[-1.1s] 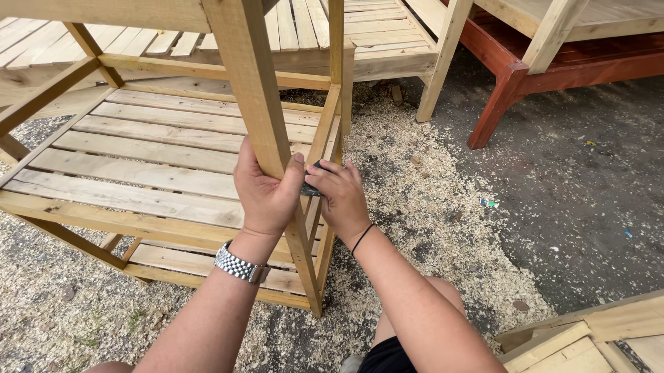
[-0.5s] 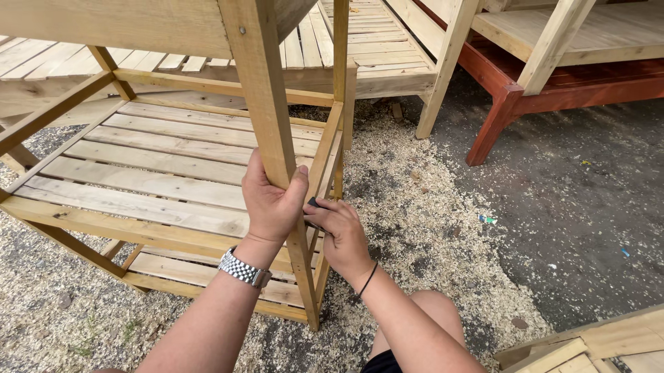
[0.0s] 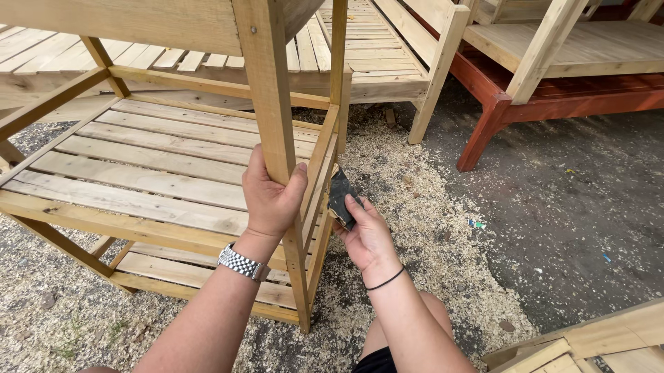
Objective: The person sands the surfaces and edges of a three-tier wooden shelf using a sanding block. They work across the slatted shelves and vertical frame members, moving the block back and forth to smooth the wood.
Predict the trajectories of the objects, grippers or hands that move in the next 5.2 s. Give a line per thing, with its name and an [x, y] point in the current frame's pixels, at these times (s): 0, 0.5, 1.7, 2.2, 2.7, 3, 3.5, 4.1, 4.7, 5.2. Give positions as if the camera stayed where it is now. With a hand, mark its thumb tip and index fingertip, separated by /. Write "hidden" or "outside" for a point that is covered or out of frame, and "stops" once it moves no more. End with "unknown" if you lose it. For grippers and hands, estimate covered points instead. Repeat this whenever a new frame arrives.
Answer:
dark folded sandpaper block: [341, 197] [329, 189] [327, 203] [318, 173] [314, 174] [313, 200] [317, 183] [321, 167] [311, 177] [310, 183]
left hand: [301, 163]/[286, 157] [302, 165]/[285, 157] [301, 175]/[287, 164] [302, 171]/[288, 161] [301, 172]/[287, 162] [297, 181]/[283, 169] [297, 180]/[282, 167] [298, 181]/[285, 167] [295, 188]/[280, 169] [299, 190]/[288, 174]
right hand: [351, 200]/[348, 196] [344, 207]/[338, 189] [323, 214]/[304, 206] [317, 201]/[300, 193] [328, 187]/[309, 172] [324, 213]/[305, 201] [328, 195]/[309, 179] [327, 181]/[309, 166] [311, 202]/[297, 200] [323, 206]/[306, 195]

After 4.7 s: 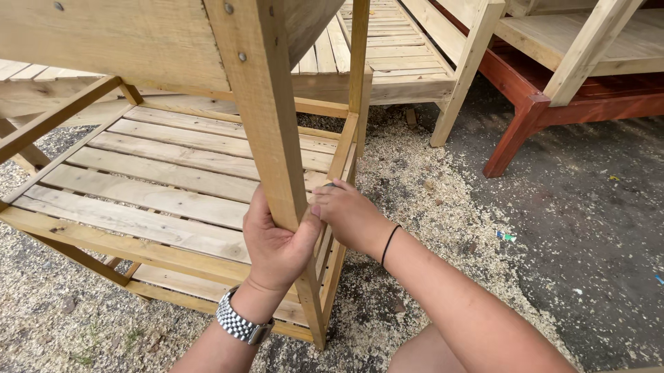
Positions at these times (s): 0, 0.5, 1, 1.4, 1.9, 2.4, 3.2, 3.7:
dark folded sandpaper block: [330, 186] [329, 193] [329, 200] [334, 177] [338, 171] [332, 177] [347, 162] [340, 168]
left hand: [313, 207]/[297, 186] [317, 209]/[305, 192] [317, 208]/[301, 192] [315, 203]/[299, 188] [319, 207]/[305, 197] [318, 205]/[304, 190] [325, 200]/[312, 182] [321, 207]/[307, 191]
right hand: [329, 213]/[314, 211] [342, 218]/[324, 206] [352, 216]/[325, 204] [332, 200]/[316, 197] [352, 190]/[331, 176] [341, 193]/[324, 178] [336, 191]/[326, 166] [353, 199]/[333, 166]

